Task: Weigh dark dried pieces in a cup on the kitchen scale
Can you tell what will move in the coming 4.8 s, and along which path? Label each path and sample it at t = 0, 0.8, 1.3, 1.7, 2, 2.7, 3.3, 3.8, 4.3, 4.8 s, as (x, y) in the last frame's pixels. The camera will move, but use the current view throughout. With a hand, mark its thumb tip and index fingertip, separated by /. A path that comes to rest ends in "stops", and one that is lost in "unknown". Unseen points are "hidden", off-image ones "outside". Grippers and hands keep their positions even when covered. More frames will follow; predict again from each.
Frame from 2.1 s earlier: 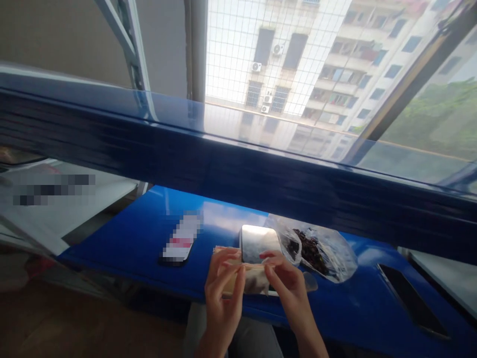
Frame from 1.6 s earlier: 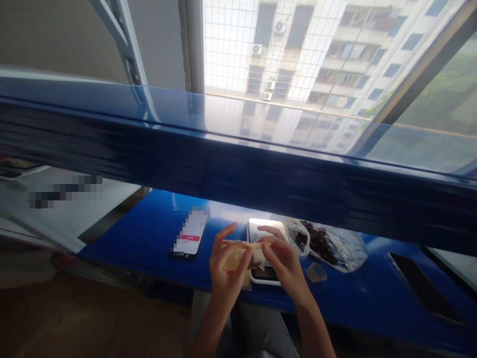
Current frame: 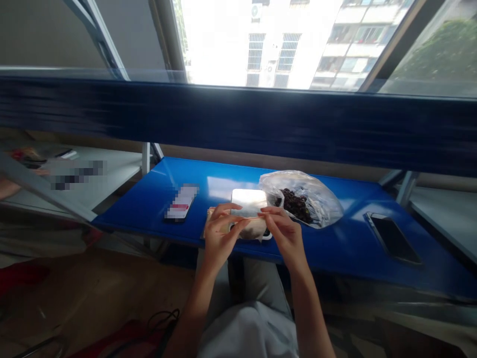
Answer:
small translucent filled pouch: (252, 227) (254, 231) (262, 241) (258, 237) (256, 234) (255, 235) (253, 232) (230, 208) (222, 194) (222, 195)
left hand: (247, 218)/(248, 220) (247, 224)/(255, 227) (259, 231)/(257, 235) (250, 227)/(247, 233) (248, 228)/(246, 234) (245, 226)/(245, 230) (253, 235)/(250, 228) (232, 210)/(228, 211) (224, 195)/(217, 185) (221, 188)/(222, 186)
right hand: (267, 218)/(259, 219) (261, 228)/(265, 226) (266, 234)/(264, 237) (258, 236)/(262, 238) (263, 227)/(266, 240) (250, 228)/(249, 232) (258, 224)/(257, 230) (280, 222)/(278, 214) (284, 236)/(293, 212) (291, 222)/(292, 209)

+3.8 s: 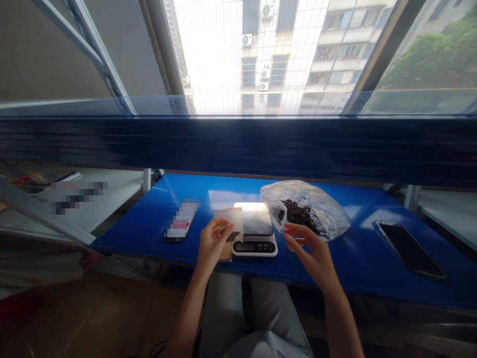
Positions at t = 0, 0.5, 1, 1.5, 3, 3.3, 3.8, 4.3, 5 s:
small translucent filled pouch: (231, 225) (223, 209) stops
small clear plastic cup: (294, 244) (294, 244) (299, 239) (257, 217) (253, 219) stops
left hand: (234, 224)/(230, 226) (226, 208)/(218, 199) (222, 202)/(224, 200) (217, 198)/(224, 201) (224, 188)/(223, 184) (221, 190)/(224, 192) (219, 192)/(223, 196) stops
right hand: (285, 236)/(282, 227) (291, 250)/(298, 223) (297, 234)/(297, 220) (254, 217)/(250, 208) (295, 209)/(296, 209) unknown

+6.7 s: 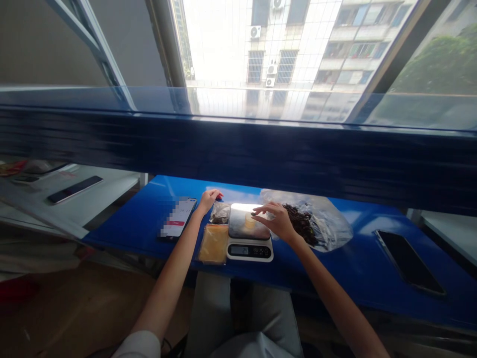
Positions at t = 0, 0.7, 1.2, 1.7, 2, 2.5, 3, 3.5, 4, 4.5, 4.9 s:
right hand: (253, 216)/(253, 212) (285, 205)/(285, 205) (283, 206)/(284, 206) (284, 204)/(284, 203) (286, 200)/(287, 199) (290, 202)/(288, 197) (288, 198)/(288, 199) (293, 195)/(294, 194) (255, 213)/(252, 210) (285, 197)/(282, 196) (307, 213)/(305, 207)

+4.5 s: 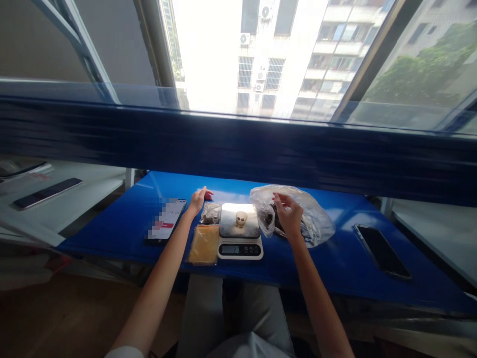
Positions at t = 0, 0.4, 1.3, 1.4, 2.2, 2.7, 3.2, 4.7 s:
left hand: (206, 187)/(213, 195) (206, 187)/(213, 195) (207, 186)/(214, 195) (207, 186)/(214, 195) (208, 189)/(214, 197) (214, 196)/(217, 193) (216, 191)/(217, 188) (198, 189)/(201, 184)
right hand: (275, 198)/(272, 196) (295, 212)/(294, 207) (296, 212)/(296, 208) (295, 208)/(296, 205) (244, 218)/(242, 212) (276, 208)/(275, 204) (277, 206)/(275, 203) (275, 196)/(275, 194)

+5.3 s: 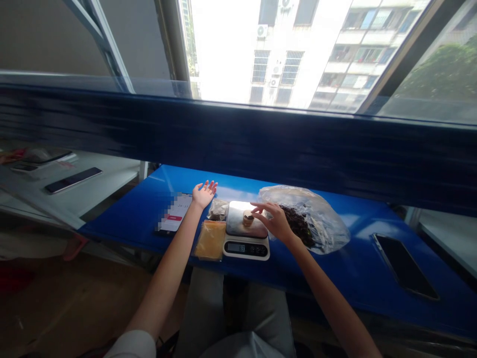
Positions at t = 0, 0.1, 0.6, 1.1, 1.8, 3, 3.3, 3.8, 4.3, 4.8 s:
dark dried piece: hidden hidden hidden hidden hidden (269, 198) (247, 211) hidden hidden hidden
right hand: (252, 213)/(248, 205) (258, 209)/(252, 203) (280, 206)/(279, 204) (276, 211)/(275, 206) (275, 214)/(274, 208) (271, 201)/(272, 194) (248, 213)/(246, 202) (266, 203)/(263, 200) (246, 220)/(244, 212) (244, 220)/(241, 215)

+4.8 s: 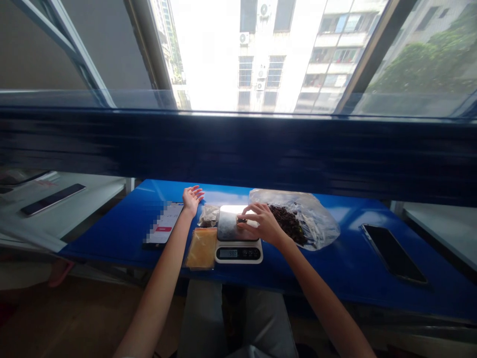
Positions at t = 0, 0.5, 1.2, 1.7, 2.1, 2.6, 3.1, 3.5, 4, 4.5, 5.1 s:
left hand: (191, 188)/(197, 188) (185, 187)/(193, 185) (190, 190)/(195, 187) (208, 190)/(211, 187) (210, 188)/(214, 187) (194, 184)/(203, 187) (195, 188)/(203, 192) (195, 189)/(203, 192) (199, 188)/(206, 192) stops
right hand: (239, 224)/(236, 219) (259, 199)/(255, 195) (262, 210)/(263, 210) (277, 208)/(276, 207) (282, 200)/(280, 202) (271, 211)/(272, 206) (266, 209)/(267, 204) (267, 208)/(267, 203) (270, 212)/(269, 205) (276, 205)/(274, 204) (279, 203)/(278, 207)

